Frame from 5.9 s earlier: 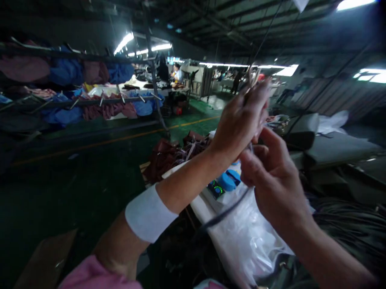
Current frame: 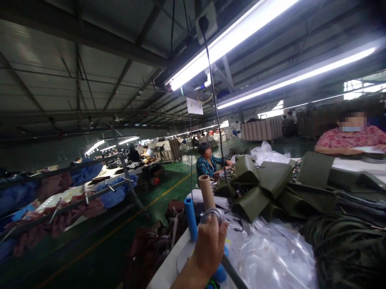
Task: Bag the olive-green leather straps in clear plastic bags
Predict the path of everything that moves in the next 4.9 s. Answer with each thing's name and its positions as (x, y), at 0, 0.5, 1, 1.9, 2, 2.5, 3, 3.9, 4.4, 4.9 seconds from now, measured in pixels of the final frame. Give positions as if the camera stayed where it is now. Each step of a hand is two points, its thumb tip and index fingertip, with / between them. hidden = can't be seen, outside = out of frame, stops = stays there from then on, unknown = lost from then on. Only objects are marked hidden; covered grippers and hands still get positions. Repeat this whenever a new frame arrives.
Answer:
olive-green strap in clear plastic sleeve: (214, 221) (222, 231) (230, 243) (252, 270) (254, 261) (244, 245) (268, 276) outside outside outside

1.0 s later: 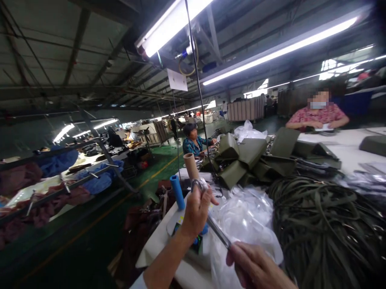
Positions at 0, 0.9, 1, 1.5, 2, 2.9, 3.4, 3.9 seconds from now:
olive-green strap in clear plastic sleeve: (206, 205) (224, 221) (225, 215) (219, 205) (236, 224) (234, 263) (234, 256) (244, 251)
right hand: (229, 243)/(229, 265) (245, 226)/(234, 234) (240, 235)/(231, 235) (247, 269)/(244, 280) (244, 263)/outside (247, 252)/(242, 255) (242, 266)/(232, 263) (248, 252)/(243, 248)

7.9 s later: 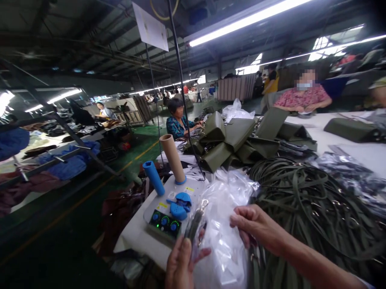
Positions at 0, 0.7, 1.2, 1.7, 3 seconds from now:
olive-green strap in clear plastic sleeve: (195, 227) (228, 233) (223, 229) (231, 233) (233, 233)
left hand: (186, 237)/(194, 232) (221, 244)/(223, 232) (218, 239)/(223, 240) (225, 234)/(230, 239) (231, 236)/(223, 218)
right hand: (230, 216)/(233, 230) (228, 237)/(231, 258) (246, 269)/(237, 261) (257, 272)/(240, 264) (243, 244)/(242, 243)

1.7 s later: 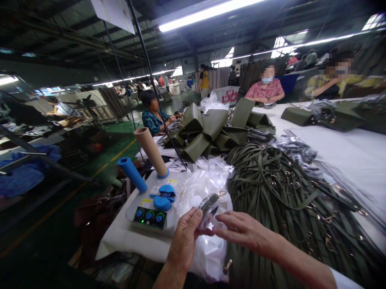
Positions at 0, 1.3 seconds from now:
left hand: (202, 210)/(207, 214) (207, 211)/(202, 199)
right hand: (229, 234)/(216, 232) (218, 215)/(217, 215)

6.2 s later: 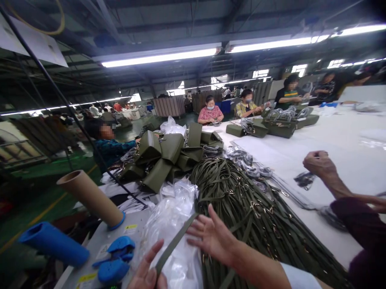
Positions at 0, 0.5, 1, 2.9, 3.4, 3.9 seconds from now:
olive-green leather strap: (176, 241) (222, 253) (243, 231) (193, 258) (240, 249) (211, 238)
clear plastic sleeve bag: hidden hidden hidden hidden (212, 244) (195, 273)

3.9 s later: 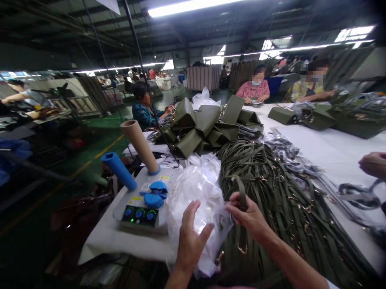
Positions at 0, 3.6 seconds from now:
olive-green leather strap: (242, 205) (214, 238)
clear plastic sleeve bag: (222, 225) (193, 260)
left hand: (201, 227)/(196, 212) (186, 261)/(188, 263)
right hand: (228, 205)/(233, 202) (230, 228)/(235, 234)

